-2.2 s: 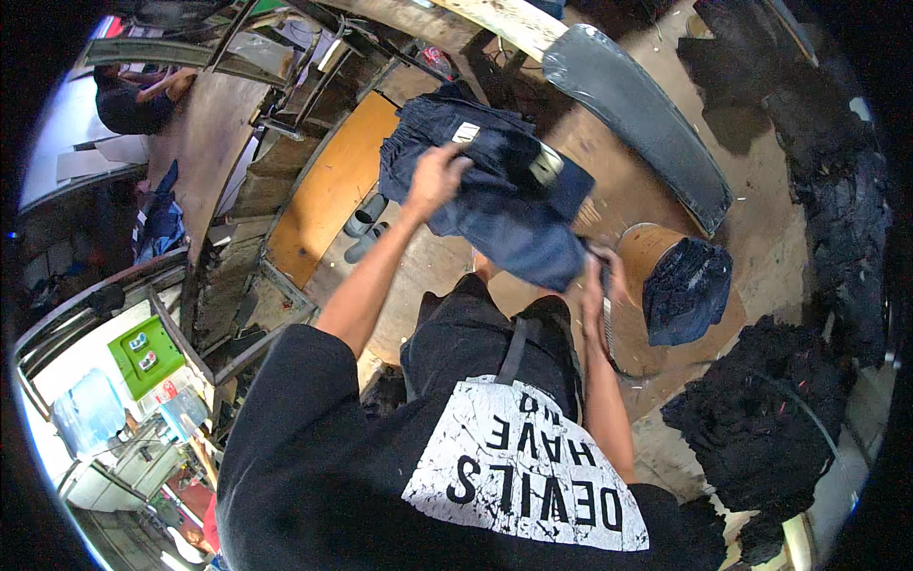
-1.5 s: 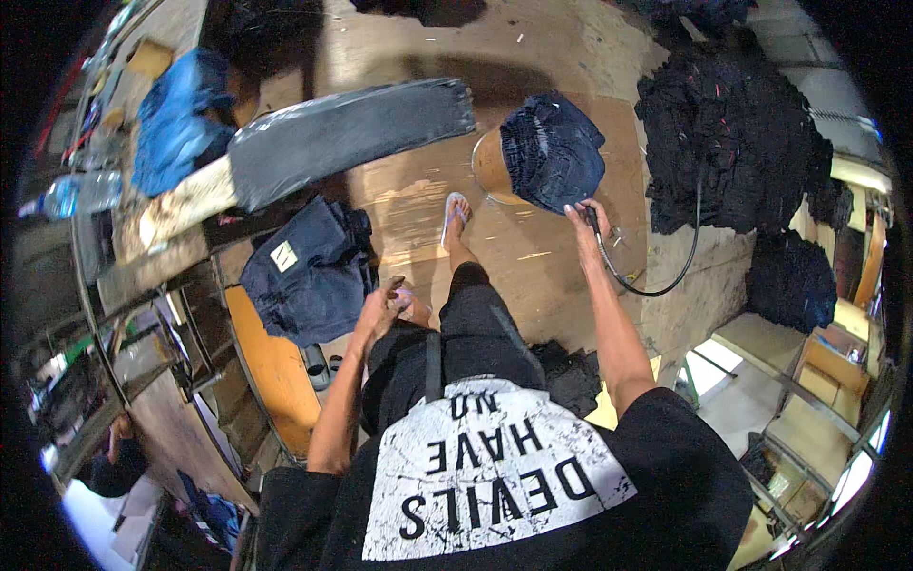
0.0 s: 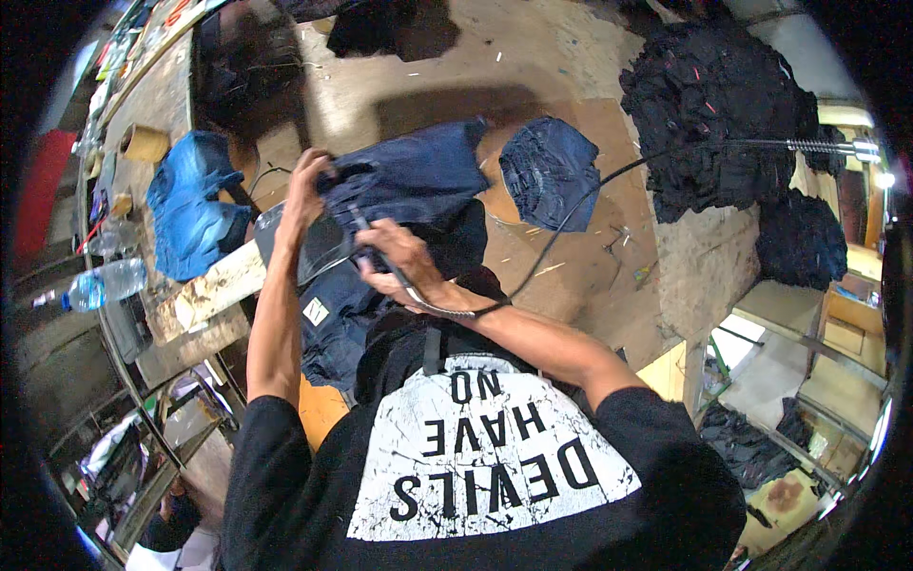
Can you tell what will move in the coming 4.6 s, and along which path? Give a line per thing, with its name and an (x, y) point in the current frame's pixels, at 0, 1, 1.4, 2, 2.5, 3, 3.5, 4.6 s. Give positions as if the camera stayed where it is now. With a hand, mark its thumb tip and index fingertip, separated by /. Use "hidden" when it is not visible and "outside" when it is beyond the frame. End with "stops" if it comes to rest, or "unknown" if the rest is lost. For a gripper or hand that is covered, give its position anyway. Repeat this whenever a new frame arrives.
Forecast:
dark navy denim shorts: (407, 186) (355, 214) (344, 239) stops
black rotary tool with flexible cable: (374, 250) (413, 161) (422, 152) (444, 141) (443, 143) (428, 151) (418, 153) (359, 183)
small scratched tan plate: (190, 304) (190, 304) (190, 304) (184, 297) (280, 231) (316, 217) (303, 226) (293, 223)
left hand: (321, 182)/(338, 163) (324, 216)/(285, 215) (355, 192)/(312, 189) (195, 291)/(178, 309) (277, 230)/(266, 225) (314, 210)/(313, 199) (300, 222)/(299, 209) (291, 228)/(296, 204)
right hand: (367, 264)/(364, 239) (377, 174)/(377, 153) (371, 165)/(375, 150) (395, 140)/(414, 120) (398, 141)/(413, 126) (386, 153)/(401, 133) (384, 162)/(388, 149) (347, 179)/(339, 168)

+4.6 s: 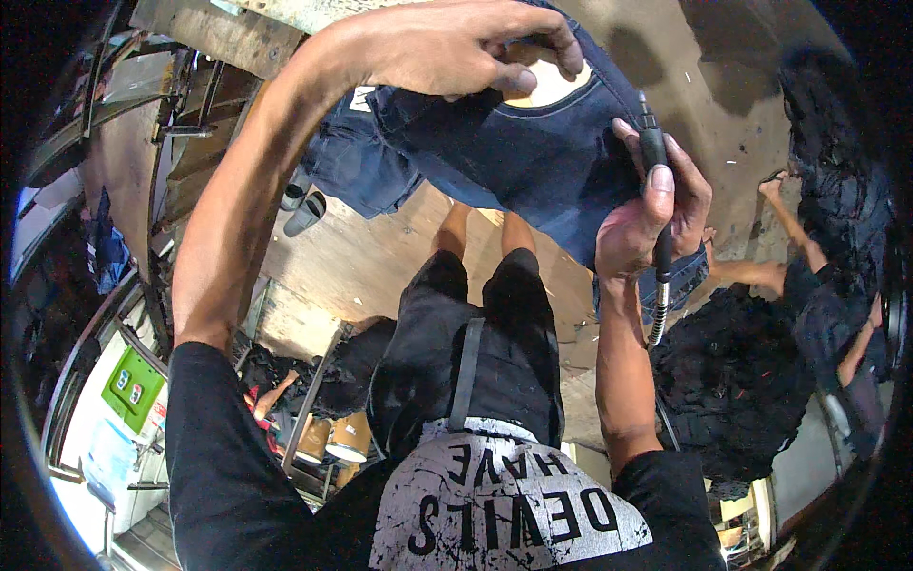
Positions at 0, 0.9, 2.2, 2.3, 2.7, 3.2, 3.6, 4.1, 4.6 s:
black rotary tool with flexible cable: (658, 193) (557, 193) (566, 181) (562, 179) (585, 178) (619, 169) (612, 171) stops
small scratched tan plate: (546, 83) (503, 90) (506, 89) (507, 89) (512, 89) (531, 86) stops
left hand: (534, 84)/(582, 70) (511, 136)/(545, 74) (514, 131)/(543, 67) (515, 134)/(544, 69) (516, 141)/(544, 75) (542, 109)/(526, 51) (549, 110)/(549, 67) (549, 119)/(548, 63) (551, 119)/(553, 62)
right hand: (662, 171)/(670, 138) (546, 170)/(555, 133) (556, 168)/(565, 136) (549, 166)/(562, 129) (576, 177)/(587, 136) (611, 152)/(611, 117) (604, 150)/(605, 122) (596, 152)/(597, 121) (598, 149)/(597, 120)

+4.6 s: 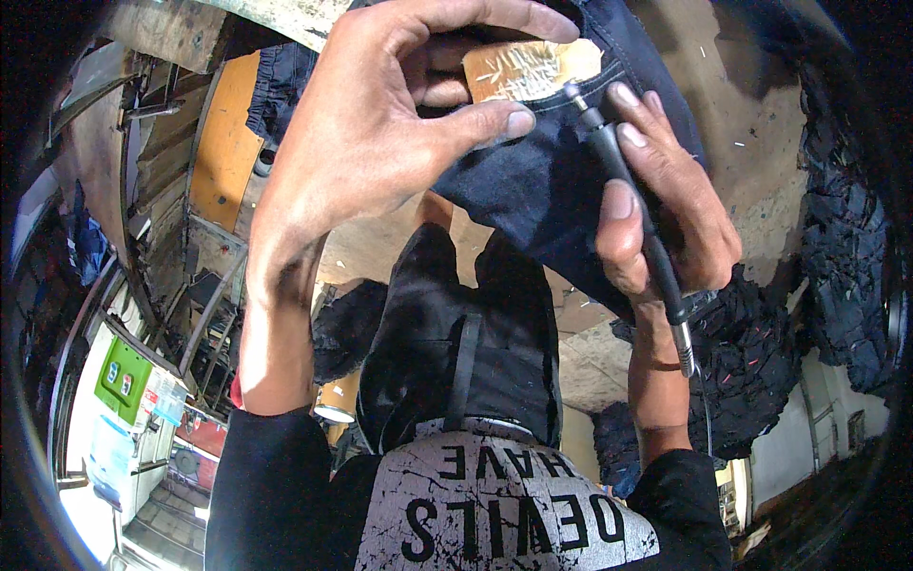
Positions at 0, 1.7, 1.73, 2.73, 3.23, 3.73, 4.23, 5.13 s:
black rotary tool with flexible cable: (629, 197) (666, 209) (663, 206) (661, 184) (624, 217) (622, 205) (737, 223) (703, 273)
small scratched tan plate: (531, 70) (554, 95) (550, 93) (541, 76) (545, 74) (544, 74) (537, 63) hidden
left hand: (560, 126)/(570, 33) (596, 154)/(569, 47) (589, 147)/(560, 44) (554, 109)/(530, 31) (546, 128)/(554, 36) (537, 121)/(557, 42) (520, 61)/(542, 1) unknown
right hand: (621, 166)/(626, 126) (656, 187)/(663, 134) (654, 181)/(661, 129) (647, 163)/(648, 117) (619, 194)/(626, 147) (608, 177)/(612, 135) (741, 225)/(740, 155) (733, 221)/(737, 200)

